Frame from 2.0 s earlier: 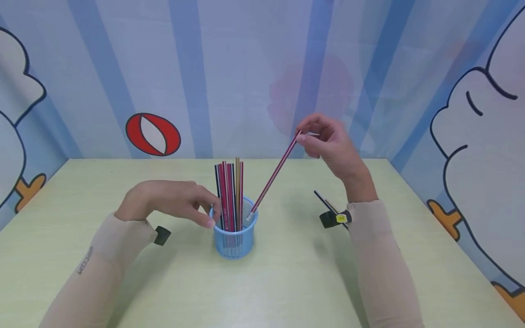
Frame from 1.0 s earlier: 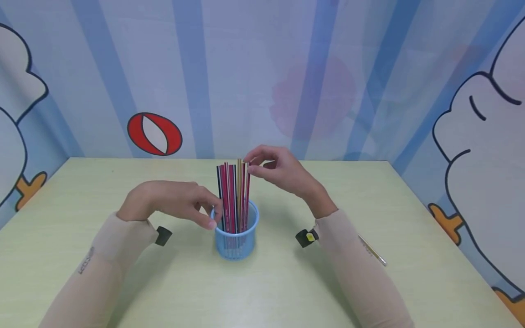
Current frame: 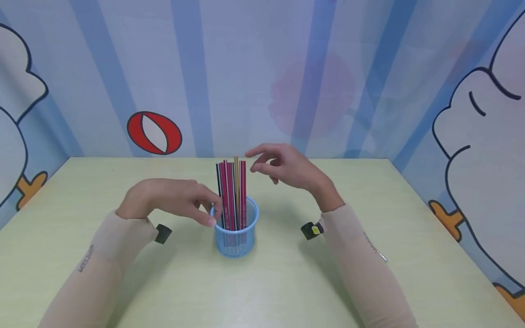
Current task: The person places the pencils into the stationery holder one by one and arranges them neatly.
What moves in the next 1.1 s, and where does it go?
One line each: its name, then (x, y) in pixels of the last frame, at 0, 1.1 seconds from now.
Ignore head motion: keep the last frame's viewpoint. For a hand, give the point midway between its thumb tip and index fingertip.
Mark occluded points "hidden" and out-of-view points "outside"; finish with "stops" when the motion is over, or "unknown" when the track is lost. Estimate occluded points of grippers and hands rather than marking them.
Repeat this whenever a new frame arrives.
right hand: (251, 163) (290, 162)

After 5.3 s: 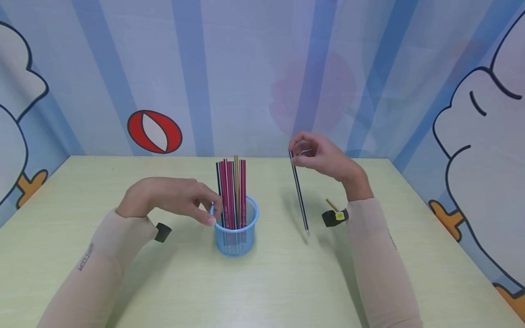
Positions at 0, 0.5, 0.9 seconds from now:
dark blue striped pencil: (299, 193) (293, 179) (288, 168)
right hand: (289, 157) (294, 140) (299, 128)

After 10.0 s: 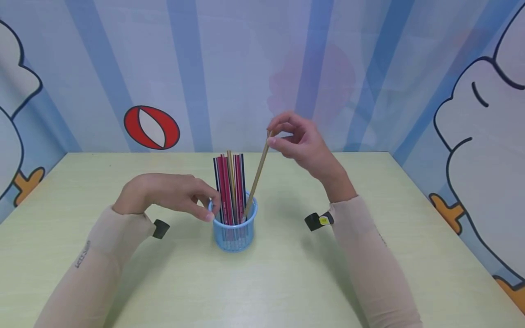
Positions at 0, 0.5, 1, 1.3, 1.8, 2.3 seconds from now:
yellow pencil: (258, 176) (242, 196) (237, 195) stops
left hand: (216, 214) (217, 214) (217, 214) (217, 214) (218, 214) (217, 188)
right hand: (269, 139) (244, 160) (236, 161) (235, 161) (246, 154) (264, 148)

